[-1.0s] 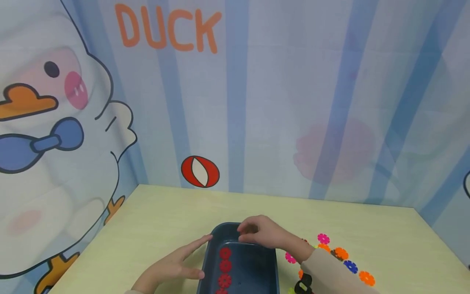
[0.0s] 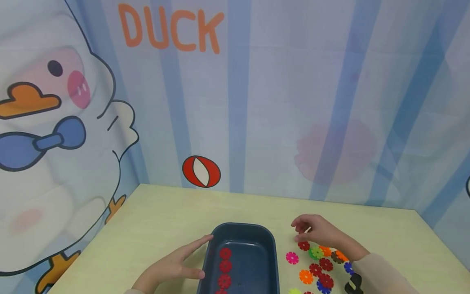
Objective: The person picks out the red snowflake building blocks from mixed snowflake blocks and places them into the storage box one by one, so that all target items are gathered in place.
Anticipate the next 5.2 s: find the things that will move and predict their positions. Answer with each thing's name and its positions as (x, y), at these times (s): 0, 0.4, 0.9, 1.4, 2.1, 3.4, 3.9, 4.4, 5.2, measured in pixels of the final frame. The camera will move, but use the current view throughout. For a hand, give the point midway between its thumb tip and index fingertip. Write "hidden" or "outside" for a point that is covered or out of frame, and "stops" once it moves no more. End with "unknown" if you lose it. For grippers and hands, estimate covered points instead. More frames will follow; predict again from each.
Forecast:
red snowflake block: (304, 245) (304, 245) (303, 243) (303, 242) (300, 234) (246, 289) hidden hidden hidden
right hand: (287, 227) (292, 233) (295, 238) (296, 238) (292, 225) (242, 275) (232, 292) outside (249, 268)

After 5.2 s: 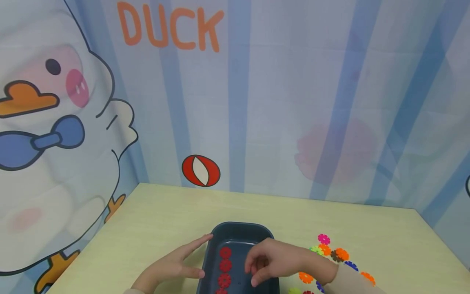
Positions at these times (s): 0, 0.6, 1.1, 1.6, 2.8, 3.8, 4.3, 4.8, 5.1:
red snowflake block: (308, 292) (308, 292) (308, 292) (308, 293) (308, 293) (269, 270) (248, 282) (245, 292) (246, 293)
right hand: (248, 268) (290, 261) (300, 277) (300, 280) (303, 283) (264, 256) (244, 266) (241, 281) (241, 282)

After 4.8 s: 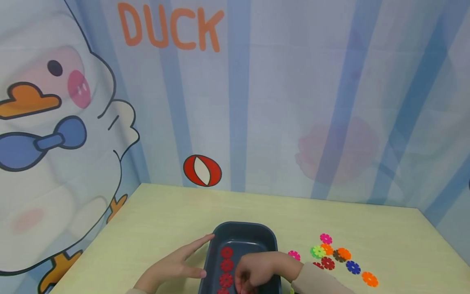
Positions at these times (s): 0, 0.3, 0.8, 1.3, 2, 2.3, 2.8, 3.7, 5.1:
red snowflake block: hidden hidden hidden (328, 280) (328, 280) (328, 280) (327, 278) (328, 277) (272, 259)
right hand: (243, 280) (244, 282) (241, 274) (260, 249) (303, 253) (313, 262) (317, 268) (317, 269) (265, 245)

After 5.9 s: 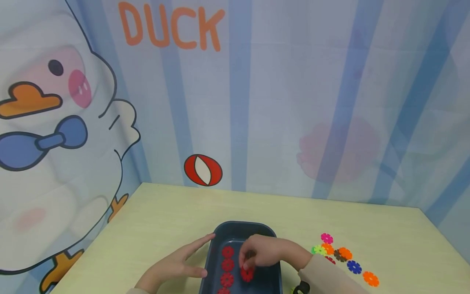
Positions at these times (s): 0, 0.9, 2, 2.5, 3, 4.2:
red snowflake block: (248, 273) (247, 284) stops
right hand: (243, 258) (242, 267) (287, 242) (303, 252) (308, 259) (310, 260)

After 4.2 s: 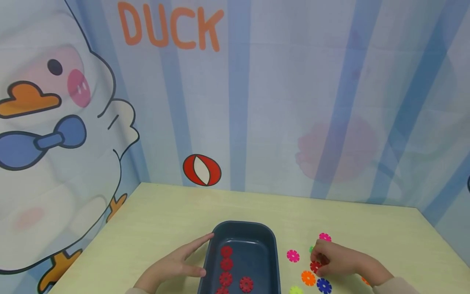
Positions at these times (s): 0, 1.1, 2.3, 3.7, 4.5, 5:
red snowflake block: (316, 266) (316, 268) (272, 241) (244, 267) stops
right hand: (308, 259) (308, 257) (269, 231) (242, 253) (250, 237) (279, 238)

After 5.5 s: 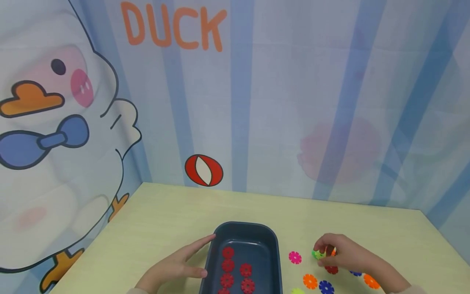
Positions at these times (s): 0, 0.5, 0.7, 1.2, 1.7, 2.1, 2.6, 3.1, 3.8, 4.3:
red snowflake block: (331, 268) (331, 268) (330, 266) (330, 266) (330, 266) (329, 264) (312, 251) (274, 242) (247, 250) (243, 254)
right hand: (309, 249) (318, 256) (320, 257) (321, 258) (322, 259) (321, 255) (305, 240) (271, 231) (244, 238) (241, 242)

